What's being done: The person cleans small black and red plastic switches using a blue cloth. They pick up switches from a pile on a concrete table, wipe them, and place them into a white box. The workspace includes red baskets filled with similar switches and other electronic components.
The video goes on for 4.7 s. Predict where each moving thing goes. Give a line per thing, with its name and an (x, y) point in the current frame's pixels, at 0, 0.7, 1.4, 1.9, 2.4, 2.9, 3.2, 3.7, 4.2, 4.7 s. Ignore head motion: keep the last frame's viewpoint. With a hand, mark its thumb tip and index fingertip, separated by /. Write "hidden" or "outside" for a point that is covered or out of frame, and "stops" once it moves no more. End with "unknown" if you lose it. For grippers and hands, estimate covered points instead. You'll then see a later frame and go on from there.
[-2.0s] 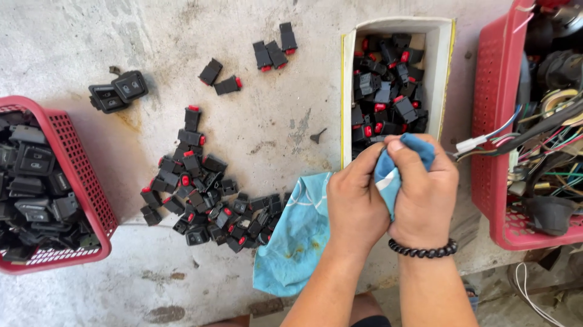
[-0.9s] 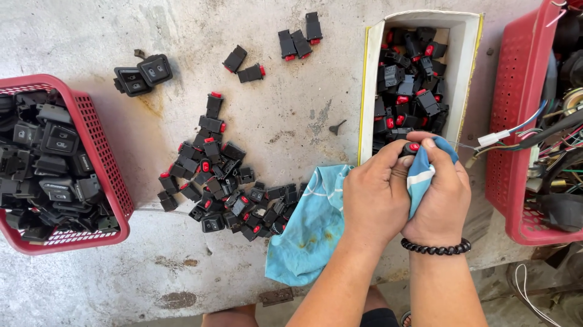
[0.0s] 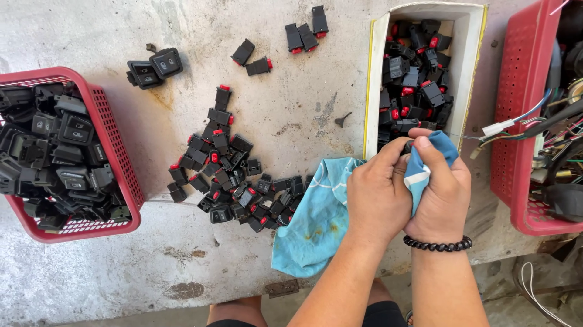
blue cloth: (317, 218) (312, 219) (313, 219) (346, 131) (306, 207) (312, 177) (330, 198) outside outside hidden
small black and red switch: (407, 147) (415, 141) (420, 114) hidden hidden hidden hidden hidden hidden hidden
small black and red switch: (259, 66) (259, 66) (259, 66) (259, 66) (265, 86) (275, 112) (292, 166) outside hidden hidden
left hand: (403, 155)/(415, 144) (410, 151)/(415, 136) (423, 137)/(393, 109) (326, 117)/(299, 95) (281, 107)/(255, 93) (286, 122)/(275, 120) (303, 172)/(296, 179) outside outside unknown
right hand: (422, 139)/(416, 132) (439, 137)/(420, 130) (459, 122)/(446, 111) (342, 98)/(346, 93) (292, 94)/(295, 87) (300, 106)/(305, 105) (312, 151)/(312, 148) outside unknown

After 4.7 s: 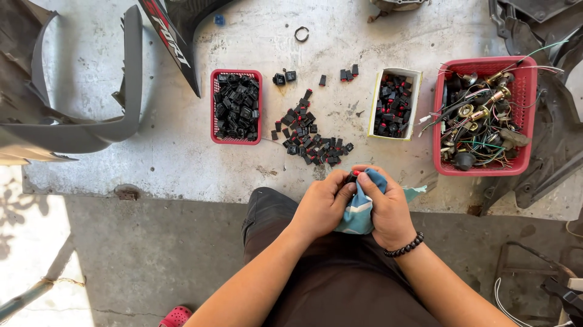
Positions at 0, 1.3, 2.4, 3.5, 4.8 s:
blue cloth: (360, 207) (359, 202) (356, 202) (352, 198) (360, 199)
left hand: (353, 184)/(354, 187) (348, 178)/(352, 178) (349, 190)/(343, 194) (341, 182)/(343, 193) (350, 185)/(350, 202)
right hand: (364, 173)/(357, 169) (365, 171)/(353, 162) (352, 171)/(347, 174) (348, 170)/(341, 175) (358, 168)/(353, 178)

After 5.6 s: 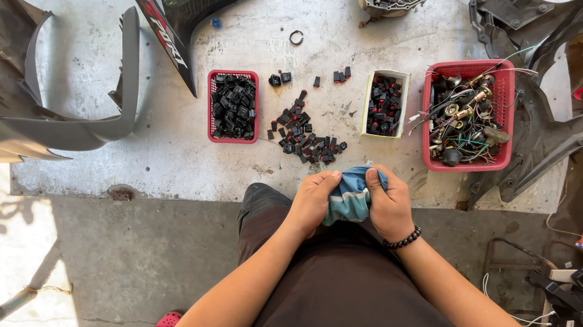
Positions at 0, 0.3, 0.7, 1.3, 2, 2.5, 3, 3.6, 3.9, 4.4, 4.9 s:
small black and red switch: hidden hidden (343, 170) hidden hidden hidden hidden hidden hidden (356, 175) (355, 176)
left hand: (338, 172)/(343, 186) (343, 176)/(347, 191) (333, 169)/(339, 183) (343, 175)/(345, 193) (343, 176)/(340, 195) (341, 176)/(340, 194) (340, 175)/(339, 196) (341, 175)/(342, 193) (342, 176)/(342, 194) (349, 174)/(350, 192) (349, 175)/(347, 194)
right hand: (373, 166)/(358, 177) (373, 164)/(361, 167) (382, 168)/(371, 185) (354, 171)/(350, 181) (350, 168)/(345, 170) (352, 167)/(355, 168) (349, 167)/(353, 172) (351, 166)/(353, 170) (354, 166)/(356, 171) (367, 161)/(355, 168) (365, 166)/(351, 165)

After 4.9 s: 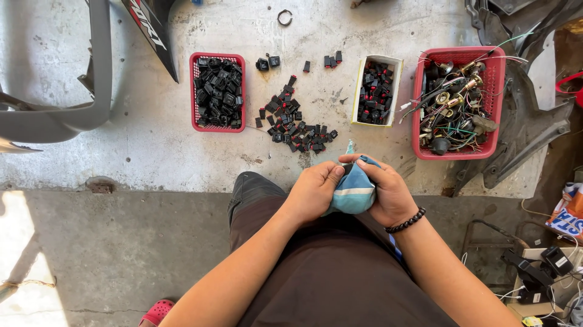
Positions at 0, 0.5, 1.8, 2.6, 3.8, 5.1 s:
blue cloth: (354, 188) (355, 191) (354, 181) (352, 179) (327, 154) (306, 151)
small black and red switch: (347, 168) (348, 168) hidden (346, 148) hidden hidden
left hand: (341, 166)/(339, 186) (345, 171)/(344, 188) (339, 163)/(340, 180) (342, 155)/(345, 168) (337, 120)/(339, 123) (297, 125)/(295, 119)
right hand: (357, 158)/(343, 156) (358, 158)/(349, 165) (374, 145)/(356, 163) (351, 152)/(349, 149) (346, 118)/(346, 118) (301, 120)/(299, 121)

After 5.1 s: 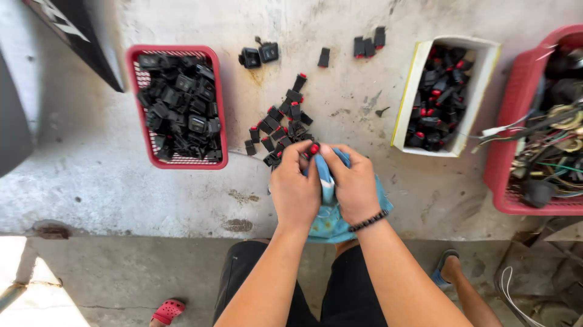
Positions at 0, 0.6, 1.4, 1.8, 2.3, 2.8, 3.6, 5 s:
blue cloth: (330, 209) (411, 315) outside outside outside outside outside outside
small black and red switch: (312, 150) (377, 283) outside outside outside outside outside outside
left hand: (315, 158)/(312, 147) (387, 285)/(385, 276) outside outside outside outside outside outside
right hand: (323, 150)/(319, 150) (404, 299)/(413, 297) outside outside outside outside outside outside

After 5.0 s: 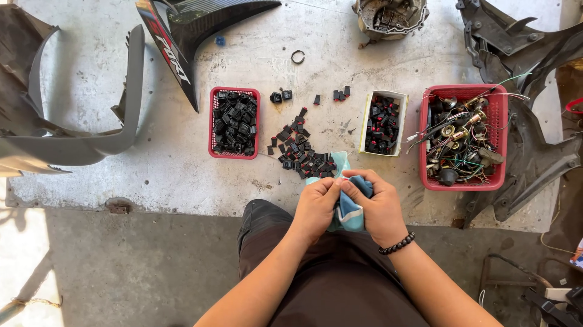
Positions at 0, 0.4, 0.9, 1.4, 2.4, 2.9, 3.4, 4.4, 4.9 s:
blue cloth: (351, 203) (356, 206) (356, 211) (356, 211) (353, 208) (354, 208) (354, 203) (345, 170) (321, 170)
small black and red switch: (343, 182) (349, 186) (355, 185) (352, 184) (347, 184) (346, 187) (345, 182) (343, 145) (364, 143)
left hand: (343, 179)/(351, 196) (342, 179)/(353, 192) (348, 185)/(359, 199) (349, 190)/(357, 189) (347, 185)/(343, 190) (347, 188)/(341, 197) (345, 187)/(342, 199) (341, 147)/(340, 149) (356, 151)/(358, 147)
right hand: (339, 182)/(343, 174) (373, 168)/(354, 177) (356, 190)/(351, 179) (366, 188)/(350, 172) (355, 180)/(345, 171) (356, 174)/(345, 176) (357, 173)/(346, 177) (348, 152)/(344, 155) (367, 149)/(362, 145)

